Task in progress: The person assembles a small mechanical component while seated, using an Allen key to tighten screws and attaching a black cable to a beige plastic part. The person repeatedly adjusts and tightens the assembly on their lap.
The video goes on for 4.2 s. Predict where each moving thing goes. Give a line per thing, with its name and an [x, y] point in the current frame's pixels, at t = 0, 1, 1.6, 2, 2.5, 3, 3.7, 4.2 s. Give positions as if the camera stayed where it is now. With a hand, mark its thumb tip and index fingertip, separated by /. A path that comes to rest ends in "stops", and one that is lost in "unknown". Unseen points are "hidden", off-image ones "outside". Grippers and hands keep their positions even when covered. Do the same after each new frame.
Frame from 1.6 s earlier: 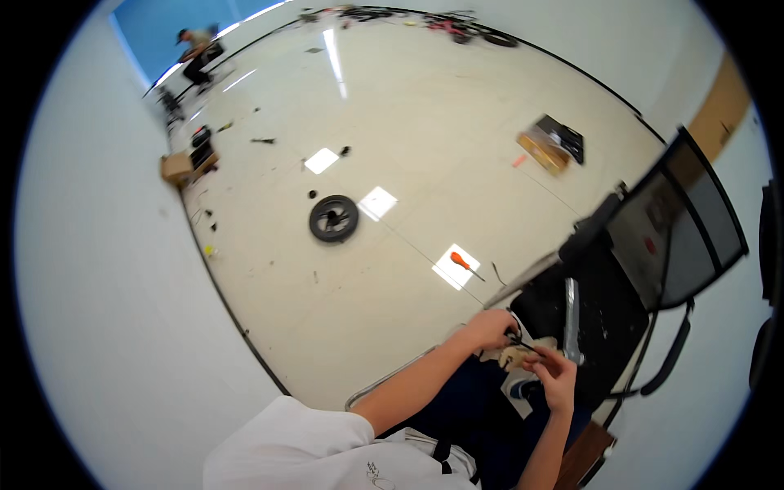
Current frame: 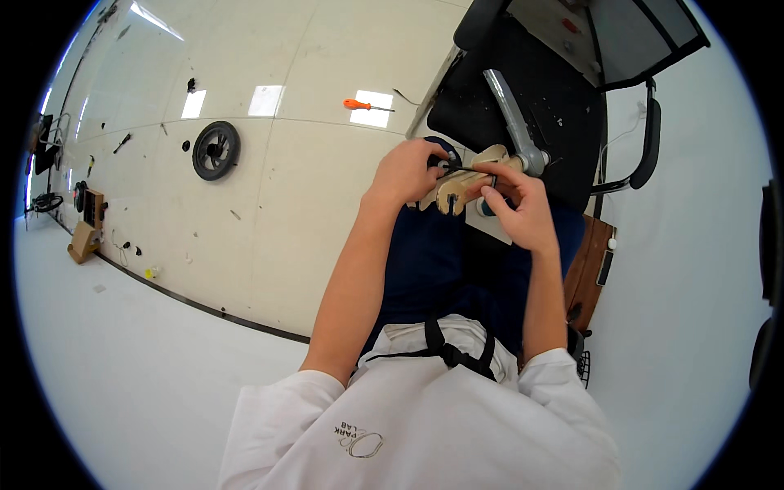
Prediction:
black Allen key: [469, 170] [517, 198] [478, 169] [470, 177] [471, 176] [481, 175] [467, 174] [469, 170]
beige bike fork with gray tube: [472, 184] [509, 204] [481, 177] [476, 183] stops
black brake caliper with cable: [443, 163] [489, 180] [456, 155] [453, 161] stops
left hand: [440, 168]/[445, 153] [477, 188]/[482, 182] [445, 162]/[449, 155] stops
right hand: [490, 189]/[481, 170] [549, 197]/[542, 197] [495, 176]/[495, 168] [484, 200]/[479, 178] [472, 183]/[483, 187] [502, 172]/[499, 168] [479, 180]/[481, 160] [497, 197]/[476, 171]

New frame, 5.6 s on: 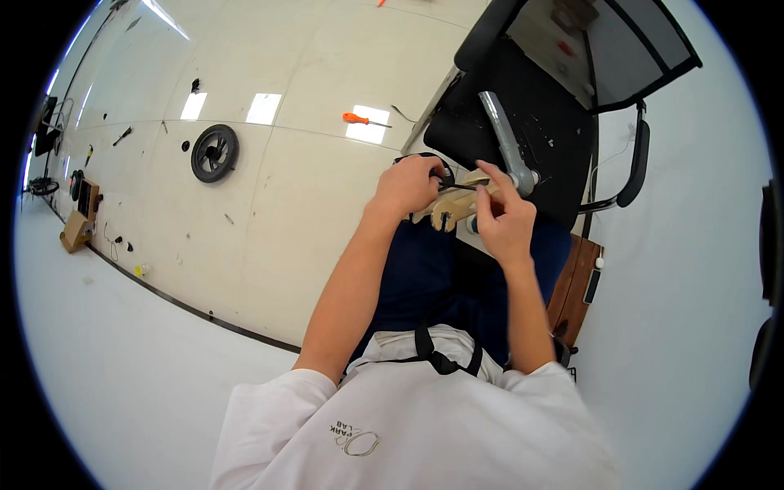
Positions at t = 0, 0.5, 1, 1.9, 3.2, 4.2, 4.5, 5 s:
left hand: [432, 179]/[436, 176] [433, 178]/[437, 173] [432, 181]/[436, 176] [446, 189]/[449, 182] [430, 179]/[433, 172] stops
right hand: [478, 191]/[476, 167] [485, 202]/[475, 182] [477, 218]/[476, 197] [491, 197]/[490, 196] [477, 180]/[475, 180] [480, 201]/[478, 189] [477, 211]/[476, 196] [462, 201]/[476, 193]

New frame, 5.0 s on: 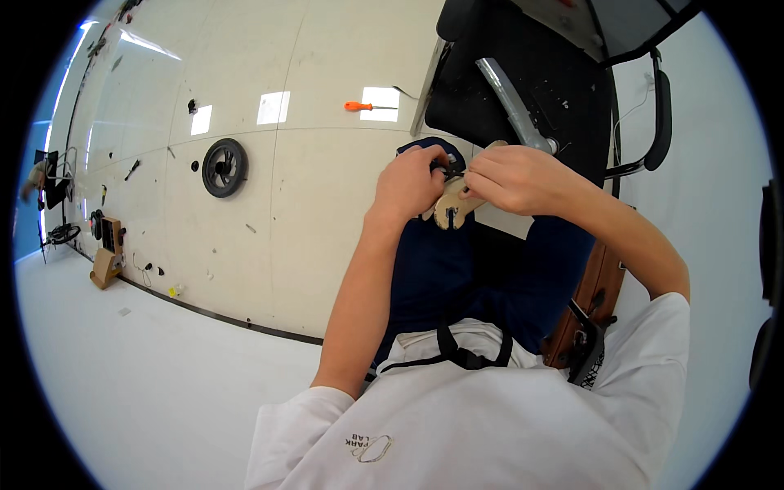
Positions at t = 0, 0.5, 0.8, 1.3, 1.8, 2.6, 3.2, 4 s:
black Allen key: [458, 173] [456, 168] [472, 166] [470, 156] hidden hidden hidden [474, 137]
black brake caliper with cable: [448, 170] [447, 170] [447, 167] [449, 164] hidden hidden [438, 155] hidden
left hand: [436, 171]/[439, 163] [437, 171]/[442, 164] [434, 168]/[437, 158] [445, 140]/[445, 140] [438, 156]/[438, 150] [452, 125]/[430, 141] [433, 136]/[434, 139] [461, 150]/[460, 138]
right hand: [471, 193]/[485, 181] [462, 166]/[476, 165] [465, 173]/[470, 167] [474, 167]/[468, 154] [454, 158]/[447, 150] [438, 160]/[442, 137] [454, 151]/[460, 137] [482, 125]/[470, 124]

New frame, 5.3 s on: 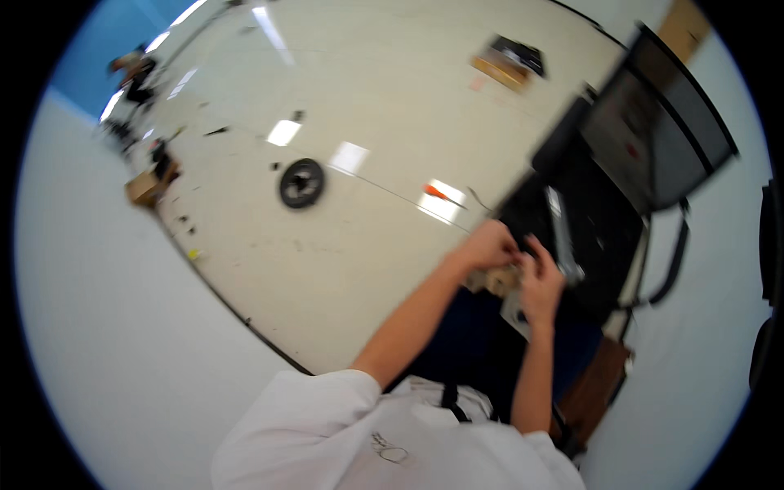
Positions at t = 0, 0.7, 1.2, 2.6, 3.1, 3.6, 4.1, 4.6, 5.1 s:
left hand: [512, 258]/[513, 252] [500, 249]/[509, 248] [513, 256]/[520, 247] [505, 255]/[511, 249] [493, 252]/[507, 252] [495, 242]/[506, 238] [510, 265]/[513, 260] [517, 249]/[510, 243] [507, 255]/[513, 249]
right hand: [524, 255]/[526, 236] [529, 272]/[510, 251] [533, 253]/[534, 236] [529, 253]/[529, 230] [535, 236]/[526, 229] [519, 245]/[517, 246] [539, 254]/[541, 236] [538, 230]/[538, 228] [527, 255]/[519, 245]

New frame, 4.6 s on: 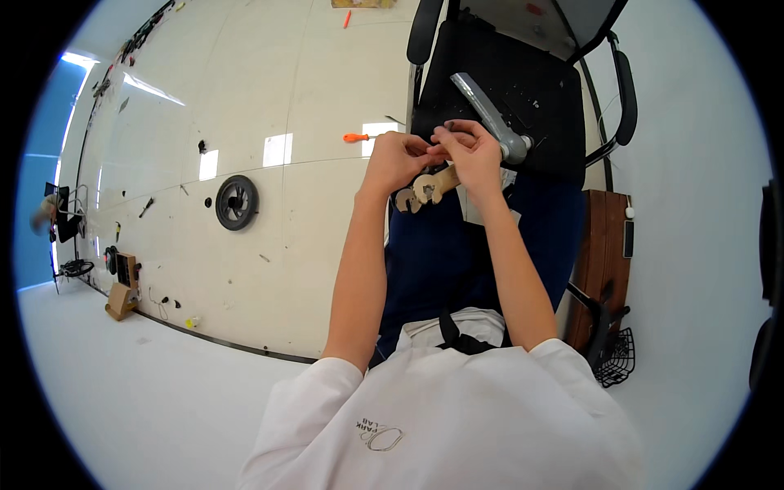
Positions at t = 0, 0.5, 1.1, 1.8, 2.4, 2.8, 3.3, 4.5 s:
left hand: [437, 153]/[428, 150] [431, 164]/[435, 155] [427, 170]/[430, 162] [427, 164]/[432, 155] [440, 162]/[442, 154] [448, 159]/[448, 155] [444, 160]/[448, 149] [434, 164]/[437, 157]
right hand: [444, 125]/[446, 122] [446, 155]/[431, 150] [443, 135]/[445, 125] [441, 155]/[433, 150] [454, 148]/[447, 131] [453, 141]/[450, 125] [457, 153]/[450, 154] [440, 141]/[440, 135]

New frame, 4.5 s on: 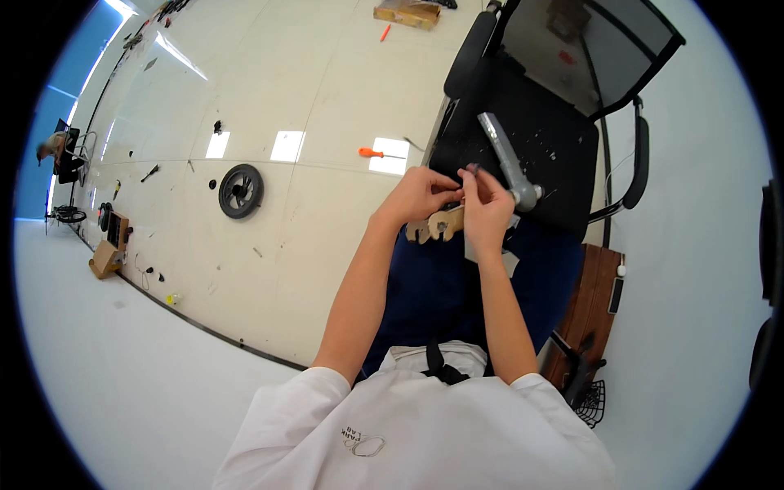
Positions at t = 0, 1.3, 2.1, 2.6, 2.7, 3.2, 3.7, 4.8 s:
beige bike fork with gray tube: [456, 218] [456, 218] [467, 216] [463, 217] [470, 218] stops
left hand: [454, 197]/[457, 191] [452, 201]/[462, 194] [433, 209]/[442, 196] [439, 210]/[448, 193] [444, 208]/[454, 192] [445, 210]/[455, 196] [446, 212]/[453, 196] [441, 207]/[448, 194]
right hand: [465, 177]/[465, 170] [471, 177]/[469, 167] [475, 145]/[474, 147] [482, 189]/[479, 177] [492, 193]/[488, 181] [478, 180]/[479, 184] [475, 199]/[470, 190] [478, 177]/[473, 172]

